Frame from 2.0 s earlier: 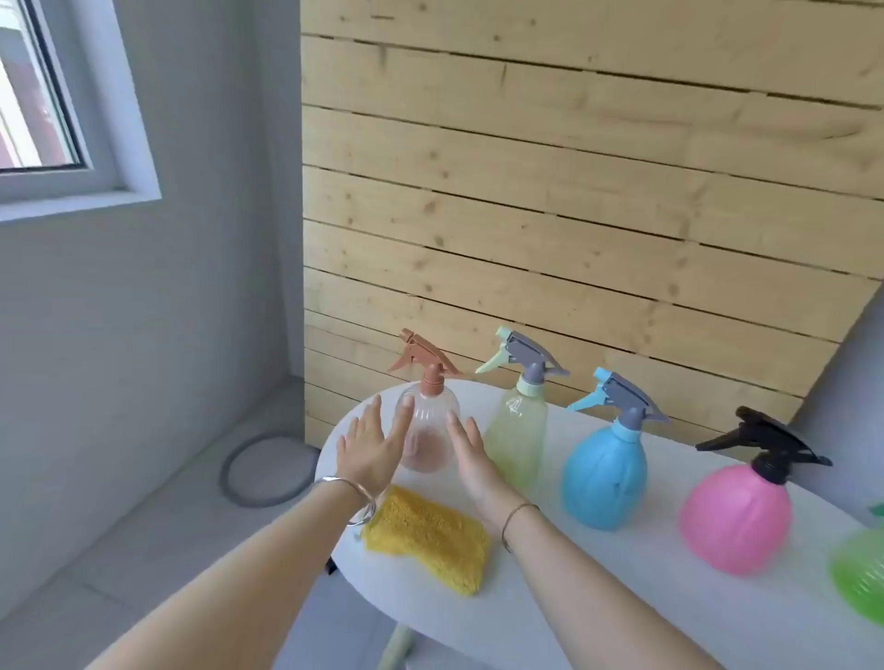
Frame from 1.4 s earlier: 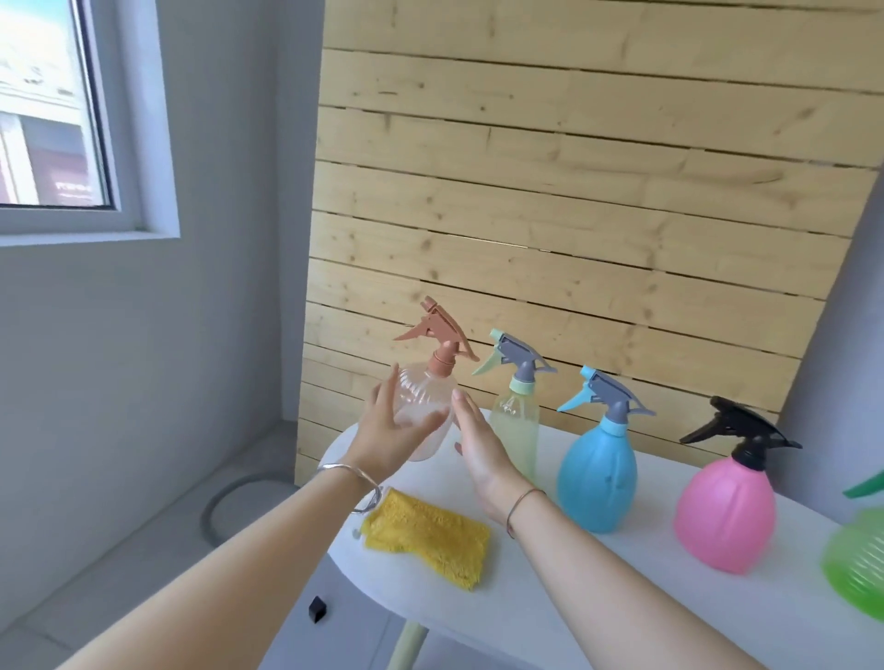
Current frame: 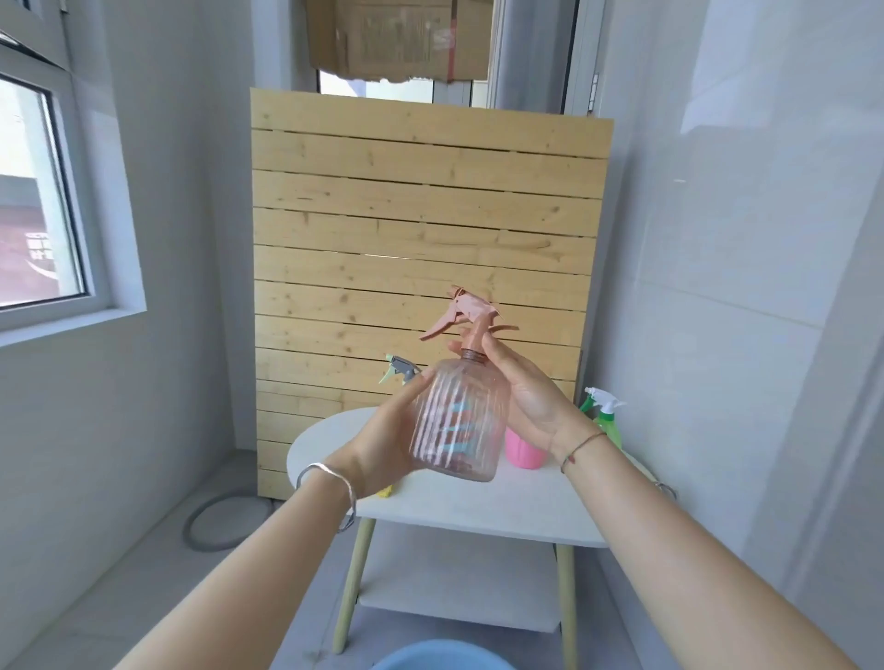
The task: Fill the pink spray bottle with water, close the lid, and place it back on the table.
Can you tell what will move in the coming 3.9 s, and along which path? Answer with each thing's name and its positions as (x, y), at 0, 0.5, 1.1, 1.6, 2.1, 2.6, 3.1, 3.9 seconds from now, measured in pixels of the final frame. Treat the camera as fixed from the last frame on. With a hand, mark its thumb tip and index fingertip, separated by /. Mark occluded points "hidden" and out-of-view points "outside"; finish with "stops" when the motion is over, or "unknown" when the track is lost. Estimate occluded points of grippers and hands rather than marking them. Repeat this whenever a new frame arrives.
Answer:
clear pink ribbed bottle: (461, 419) (471, 416) (476, 420) (453, 452) (436, 452) (432, 468) (471, 472) (526, 513)
salmon-pink spray head with tube: (468, 315) (484, 312) (494, 324) (534, 264) (483, 414) (463, 475) stops
cream mug with metal ring handle: hidden hidden hidden (614, 487) (614, 487) (614, 487) (614, 487) (635, 497)
left hand: (447, 370)/(474, 385) (452, 358)/(485, 380) (489, 367)/(485, 377) (474, 413)/(459, 420) (446, 421)/(431, 425) (439, 443)/(431, 446) (479, 446)/(469, 444) (548, 502)/(516, 478)
right hand: (480, 336)/(453, 340) (489, 332)/(468, 333) (490, 339)/(478, 333) (522, 268)/(516, 268) (477, 429)/(477, 421) (463, 484)/(466, 479) (557, 434)/(558, 432) (672, 505)/(669, 523)

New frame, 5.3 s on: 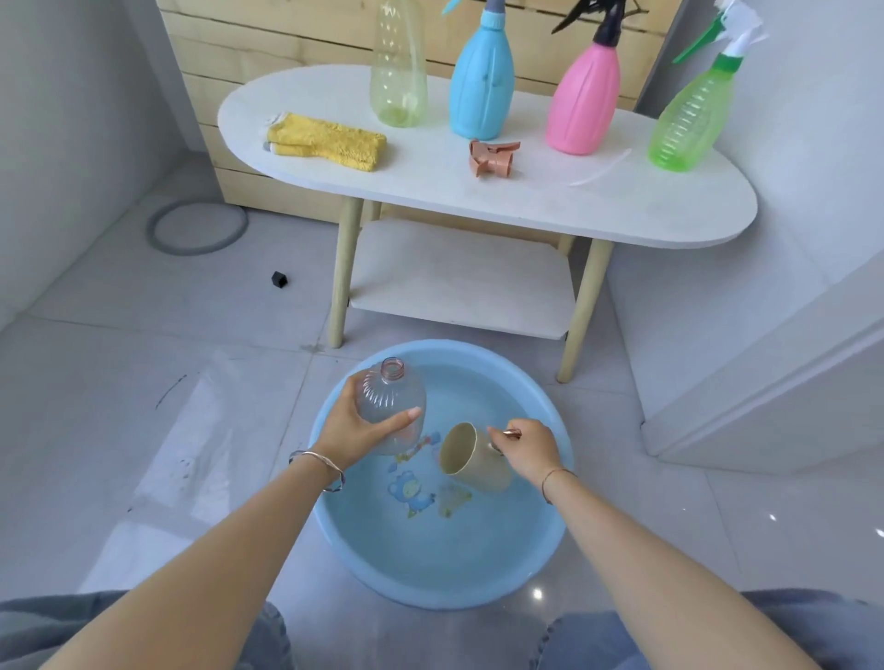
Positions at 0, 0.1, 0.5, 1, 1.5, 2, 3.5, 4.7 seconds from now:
clear pink ribbed bottle: (389, 406) (390, 405) (381, 403) (375, 389) (385, 365) (422, 396) (437, 410) (437, 415)
cream mug with metal ring handle: (477, 457) (479, 460) (480, 466) (463, 455) (496, 363) (528, 354) (535, 346) (520, 345)
left hand: (418, 415)/(384, 375) (418, 414)/(384, 374) (409, 408)/(372, 371) (405, 391)/(366, 359) (416, 367)/(377, 330) (459, 418)/(419, 356) (470, 433)/(432, 371) (471, 434)/(432, 373)
right hand: (494, 430)/(517, 445) (491, 435)/(515, 448) (487, 443)/(511, 452) (490, 434)/(520, 444) (534, 332)/(573, 354) (570, 303)/(608, 324) (542, 297)/(595, 308) (518, 302)/(568, 306)

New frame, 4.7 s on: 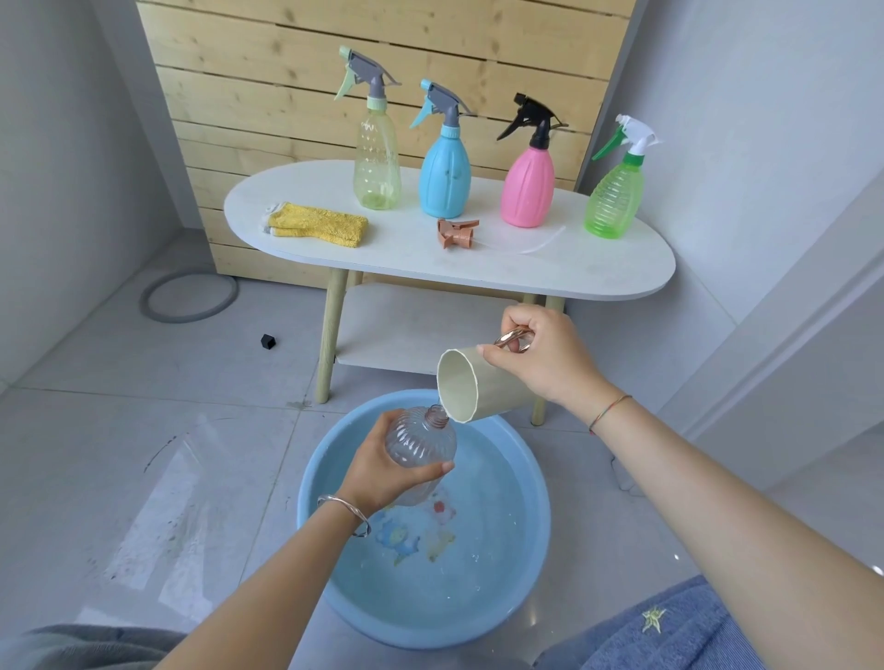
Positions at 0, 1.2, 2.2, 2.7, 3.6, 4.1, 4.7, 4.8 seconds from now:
clear pink ribbed bottle: (418, 452) (417, 453) (382, 444) (372, 442) (376, 426) (401, 437) (418, 455) (419, 455)
cream mug with metal ring handle: (483, 383) (464, 369) (470, 491) (469, 511) (465, 419) (484, 392) (492, 397) (490, 397)
left hand: (449, 466)/(413, 415) (447, 466)/(410, 419) (412, 446)/(379, 417) (401, 441)/(365, 416) (408, 427)/(373, 395) (434, 448)/(398, 406) (451, 474)/(414, 420) (451, 474)/(415, 421)
right hand: (479, 348)/(516, 349) (456, 357)/(493, 353) (468, 457)/(491, 467) (466, 482)/(488, 489) (497, 389)/(524, 401) (514, 348)/(560, 363) (502, 354)/(546, 364) (499, 354)/(542, 364)

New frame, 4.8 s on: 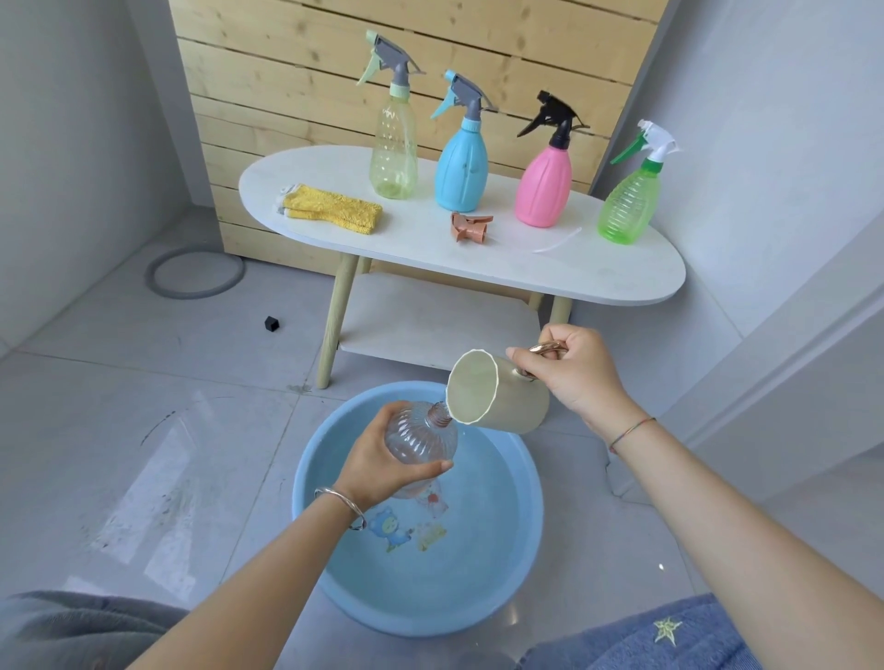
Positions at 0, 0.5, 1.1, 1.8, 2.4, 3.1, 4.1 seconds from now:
clear pink ribbed bottle: (420, 445) (416, 447) (416, 448) (417, 452) (416, 453) (397, 444) (381, 434)
cream mug with metal ring handle: (496, 391) (497, 387) (491, 384) (479, 379) (469, 378) (485, 474) (464, 510)
left hand: (451, 465)/(418, 411) (448, 466)/(414, 414) (447, 467)/(414, 414) (449, 469)/(416, 416) (448, 466)/(414, 417) (432, 450)/(395, 411) (413, 438)/(379, 403)
right hand: (507, 349)/(550, 362) (504, 347)/(549, 359) (492, 349)/(533, 359) (477, 357)/(513, 356) (463, 367)/(503, 366) (485, 439)/(515, 451) (469, 487)/(488, 492)

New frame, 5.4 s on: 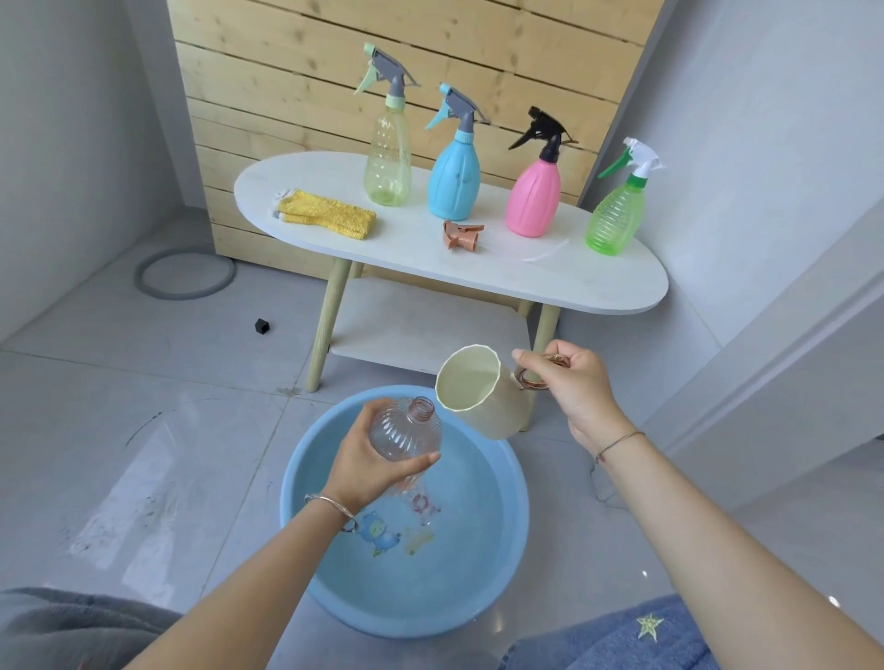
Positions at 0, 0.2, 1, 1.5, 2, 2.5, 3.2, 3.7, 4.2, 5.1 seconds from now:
clear pink ribbed bottle: (405, 441) (408, 444) (406, 450) (407, 454) (408, 454) (408, 455) (410, 456) (403, 452) (375, 434) (363, 432)
cream mug with metal ring handle: (483, 391) (486, 390) (483, 391) (483, 388) (476, 388) (470, 385) (458, 382) (461, 377) (482, 479) (443, 506)
left hand: (438, 458)/(401, 407) (440, 462)/(405, 408) (440, 467)/(405, 417) (440, 470)/(407, 414) (441, 469)/(409, 418) (441, 471)/(410, 421) (442, 470)/(410, 421) (436, 464)/(403, 418) (411, 441)/(374, 403) (398, 434)/(358, 400)
right hand: (511, 353)/(551, 371) (512, 352)/(548, 368) (491, 353)/(534, 366) (488, 351)/(529, 364) (479, 356)/(520, 366) (469, 361)/(507, 364) (452, 368)/(489, 369) (472, 348)/(512, 364) (475, 447)/(500, 457) (448, 486)/(467, 494)

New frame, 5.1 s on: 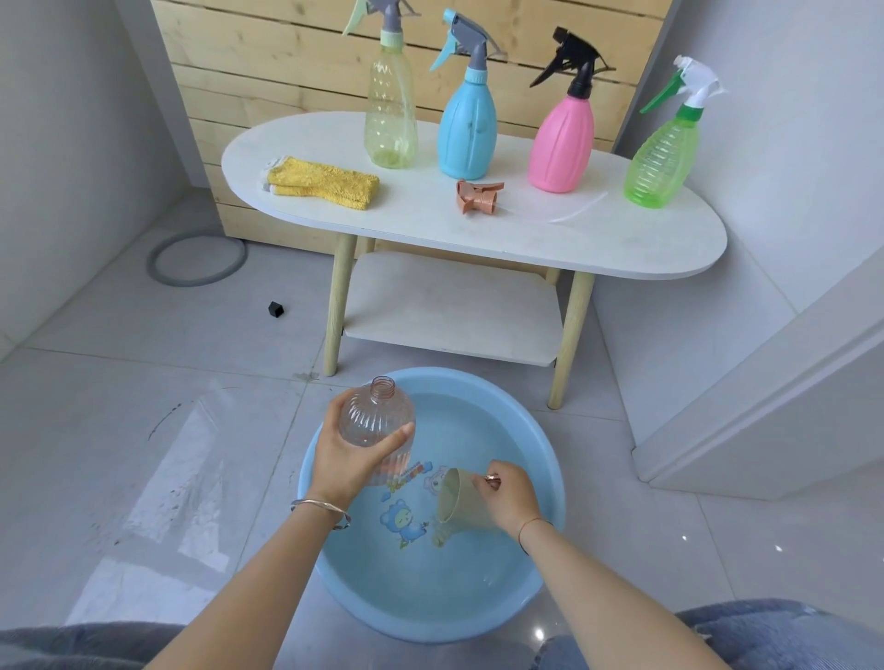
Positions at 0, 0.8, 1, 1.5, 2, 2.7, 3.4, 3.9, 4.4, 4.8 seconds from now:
clear pink ribbed bottle: (376, 428) (396, 425) (408, 430) (427, 442) (427, 440) (429, 442) (428, 444) (426, 442) (426, 403) (476, 265)
cream mug with metal ring handle: (470, 500) (495, 375) (503, 370) (510, 372) (510, 376) (508, 375) (497, 373) (493, 370) (511, 331) (622, 241)
left hand: (414, 429)/(369, 393) (438, 435)/(390, 384) (447, 446)/(408, 389) (468, 462)/(429, 403) (465, 460)/(425, 402) (467, 462)/(427, 403) (467, 461)/(425, 405) (465, 461)/(421, 403) (467, 418)/(419, 360) (536, 265)/(462, 219)
right hand: (474, 478)/(495, 488) (538, 333)/(567, 355) (541, 330)/(591, 351) (530, 326)/(571, 337) (522, 331)/(567, 342) (517, 333)/(562, 339) (503, 336)/(544, 341) (500, 334)/(540, 339) (571, 288)/(610, 310) (698, 230)/(756, 264)

